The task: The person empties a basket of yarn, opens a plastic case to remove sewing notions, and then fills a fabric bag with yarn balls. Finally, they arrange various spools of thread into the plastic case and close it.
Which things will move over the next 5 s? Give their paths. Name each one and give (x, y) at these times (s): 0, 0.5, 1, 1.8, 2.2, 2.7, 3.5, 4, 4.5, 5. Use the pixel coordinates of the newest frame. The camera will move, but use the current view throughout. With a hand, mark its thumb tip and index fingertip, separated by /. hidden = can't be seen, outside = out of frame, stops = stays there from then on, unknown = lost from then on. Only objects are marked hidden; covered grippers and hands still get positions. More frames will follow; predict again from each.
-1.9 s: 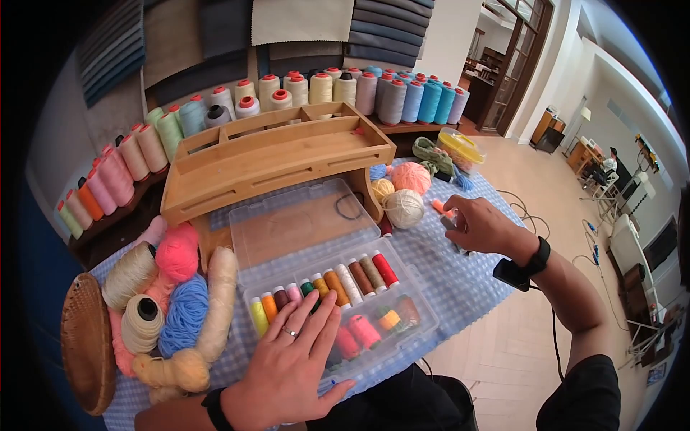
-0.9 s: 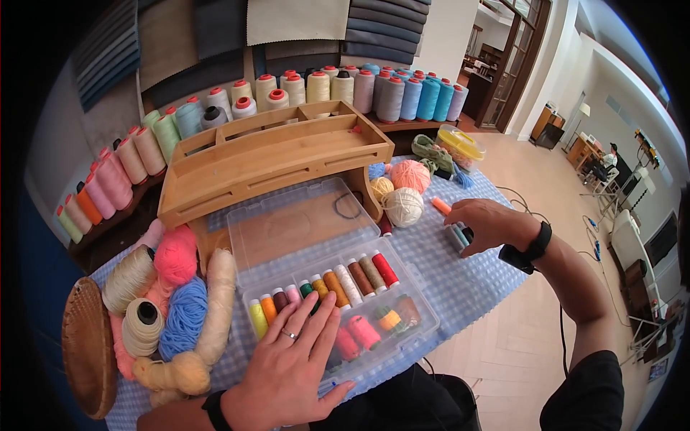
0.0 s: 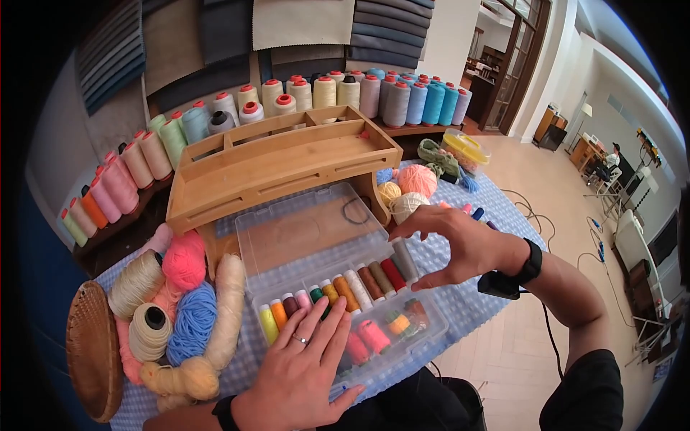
gray thread spool: (405, 260) (426, 291) (420, 307) stops
bunch of black, dark olive and blue thread spools: (480, 218) (480, 218) (480, 218) (480, 236) (481, 240) (476, 244) (458, 267) (399, 318) (404, 325) (413, 319)
left hand: (362, 388)/(345, 319) (359, 386)/(344, 319) (357, 386)/(346, 319) (363, 388)/(346, 320) (362, 388)/(345, 319) (363, 388)/(346, 320) (358, 387)/(343, 318) (373, 402)/(363, 334) (392, 404)/(387, 342) (413, 399)/(402, 334)
right hand: (420, 290)/(396, 239) (441, 312)/(413, 268) (442, 330)/(425, 316) (486, 226)/(470, 217) (490, 232)/(486, 218) (473, 240)/(486, 242) (446, 273)/(464, 275) (403, 317)/(417, 299) (425, 319)/(415, 292) (446, 328)/(439, 302)

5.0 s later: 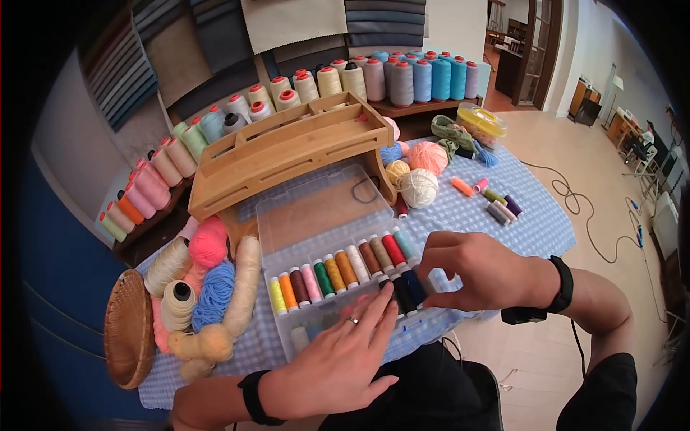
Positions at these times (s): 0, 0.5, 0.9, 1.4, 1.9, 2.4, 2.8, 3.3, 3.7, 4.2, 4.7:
bunch of olive, purple, pale pink and gray thread spools: (502, 206) (502, 206) (502, 206) (495, 198) (496, 188) (364, 282) (350, 311) (356, 320) (360, 317) stops
left hand: (397, 376)/(390, 308) (401, 367)/(414, 311) (403, 368)/(415, 308) (401, 366)/(409, 297) (375, 359)/(370, 293) (360, 376)/(332, 326) (352, 361)/(320, 333) (357, 348)/(323, 313) (353, 326)/(326, 307) (350, 342)/(330, 309) (348, 339)/(332, 310)
right hand: (436, 305)/(429, 277) (454, 274)/(456, 254) (505, 222)/(514, 190) (501, 215)/(508, 200) (505, 200)/(509, 196) (381, 308)/(380, 270) (351, 305)/(367, 282) (353, 286)/(376, 274) (363, 304)/(384, 286) (389, 326)/(376, 291) (394, 325)/(376, 303)

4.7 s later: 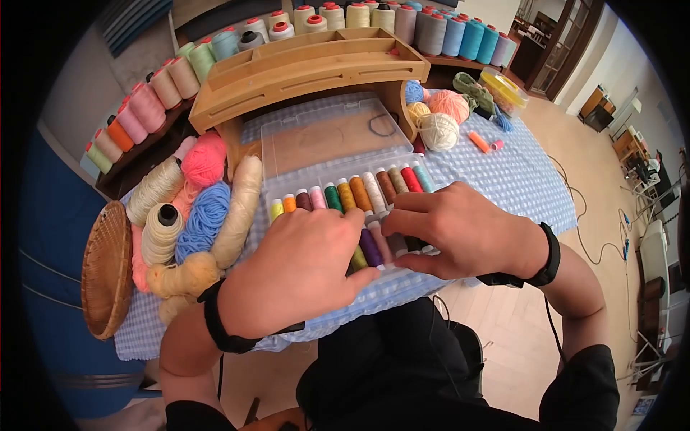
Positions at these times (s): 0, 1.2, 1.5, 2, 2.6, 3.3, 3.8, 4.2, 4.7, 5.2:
light orange thread spool: (479, 142) (479, 142) (479, 142) (489, 125) (494, 149) (493, 146) (365, 177) (349, 191) (338, 271) (328, 274)
hot pink thread spool: (497, 144) (497, 144) (495, 147) (492, 151) (488, 156) (487, 149) (350, 202) (328, 202) hidden hidden
white yarn ball: (439, 131) (439, 131) (439, 131) (439, 131) (439, 131) (439, 131) (439, 131) (439, 131) (441, 129) (471, 139)
left hand: (361, 274)/(345, 239) (365, 273)/(355, 234) (366, 274)/(358, 236) (370, 271)/(355, 237) (371, 275)/(362, 231) (342, 264)/(330, 218) (363, 249)/(356, 148) (353, 241)/(344, 165) (334, 298)/(315, 248) (332, 303)/(303, 259)
right hand: (413, 262)/(398, 235) (427, 217)/(424, 207) (483, 140)/(487, 131) (487, 128)/(493, 132) (494, 155)/(500, 158) (491, 152)/(496, 163) (352, 199)/(361, 221) (328, 208)/(343, 234) (443, 145)/(439, 110) (470, 164)/(484, 129)

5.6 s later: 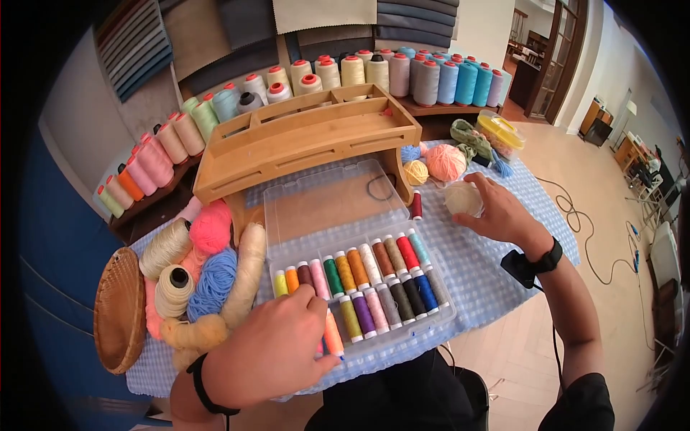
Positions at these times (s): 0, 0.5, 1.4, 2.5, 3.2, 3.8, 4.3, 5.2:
clear plastic thread case: (347, 254) (347, 254) (347, 254) (347, 254) (347, 254) (347, 254) (347, 260) (302, 248)
hot pink thread spool: hidden hidden (309, 333) (323, 331) stops
dark red thread spool: (416, 205) (416, 205) (423, 189) (308, 327) (312, 339) (311, 331) stops
left hand: (334, 363)/(314, 319) (330, 348)/(321, 307) (306, 344)/(311, 318) (261, 304)/(258, 285) (288, 332)/(290, 319) (276, 298)/(263, 286) (279, 272)/(278, 276) (205, 218)/(226, 216)
right hand: (458, 219)/(468, 183) (458, 203)/(469, 173) (421, 200)/(431, 182) (314, 319)/(306, 284) (325, 271)/(314, 250) (417, 230)/(425, 227) (407, 231)/(408, 226) (395, 193)/(375, 182)

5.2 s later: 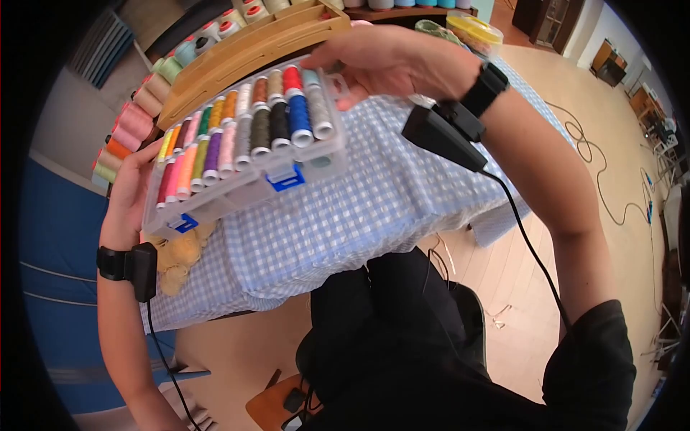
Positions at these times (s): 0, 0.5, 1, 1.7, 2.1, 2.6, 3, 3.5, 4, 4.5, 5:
clear plastic thread case: (246, 145) (230, 149) (302, 152) stops
peach yarn ball: (403, 53) (403, 53) (403, 53) (417, 39) outside (399, 53) stops
green fabric bag: (438, 37) (438, 37) (438, 37) (436, 26) (434, 18) (441, 49) (435, 48) (430, 36) (416, 39) (410, 32) (410, 32)
left hand: (161, 140)/(182, 135) (148, 155)/(168, 144) (221, 179)/(229, 172) (303, 184)/(284, 156) (298, 187)/(288, 155) (302, 180)/(290, 152) (303, 179)/(292, 148) (302, 182)/(291, 149) (305, 182)/(291, 149) (304, 186)/(288, 157) (265, 171)/(252, 144)
right hand: (304, 67)/(297, 68) (275, 63)/(273, 76) (357, 116)/(367, 110) (415, 37)/(419, 21) outside (423, 30)/(424, 9) (447, 53)/(451, 44) (449, 30)/(454, 36) (435, 44)/(428, 47) (427, 50)/(428, 49) (432, 5)/outside

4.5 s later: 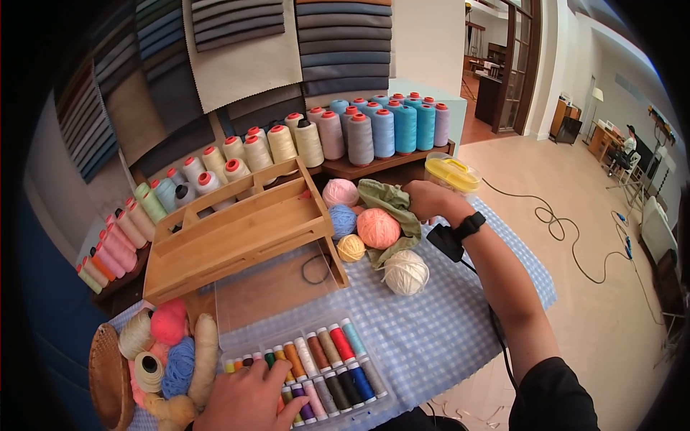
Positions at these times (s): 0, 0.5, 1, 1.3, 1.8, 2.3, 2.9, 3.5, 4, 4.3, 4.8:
clear plastic thread case: (291, 336) (291, 336) (291, 336) (291, 336) (291, 336) (291, 336) (293, 341) (290, 361) (293, 394) (293, 380) (296, 356)
dark navy thread spool: hidden (412, 181) (246, 417) (242, 428) (241, 430) (251, 421) (248, 408) stops
left hand: (303, 403)/(284, 375) (266, 392)/(248, 360) (218, 365)/(207, 337) (205, 363)/(195, 336) (239, 425)/(237, 387) outside/(246, 406) (236, 421)/(224, 404) outside outside outside (237, 412)/(241, 417)
right hand: (406, 213)/(407, 209) (419, 195)/(410, 180) (242, 416)/(239, 398) (243, 416)/(243, 398) (309, 330)/(318, 318) (320, 293)/(332, 294) (334, 293)/(347, 279) (332, 305)/(340, 306) (331, 348)/(330, 344) (334, 342)/(318, 327) (358, 310)/(330, 308)

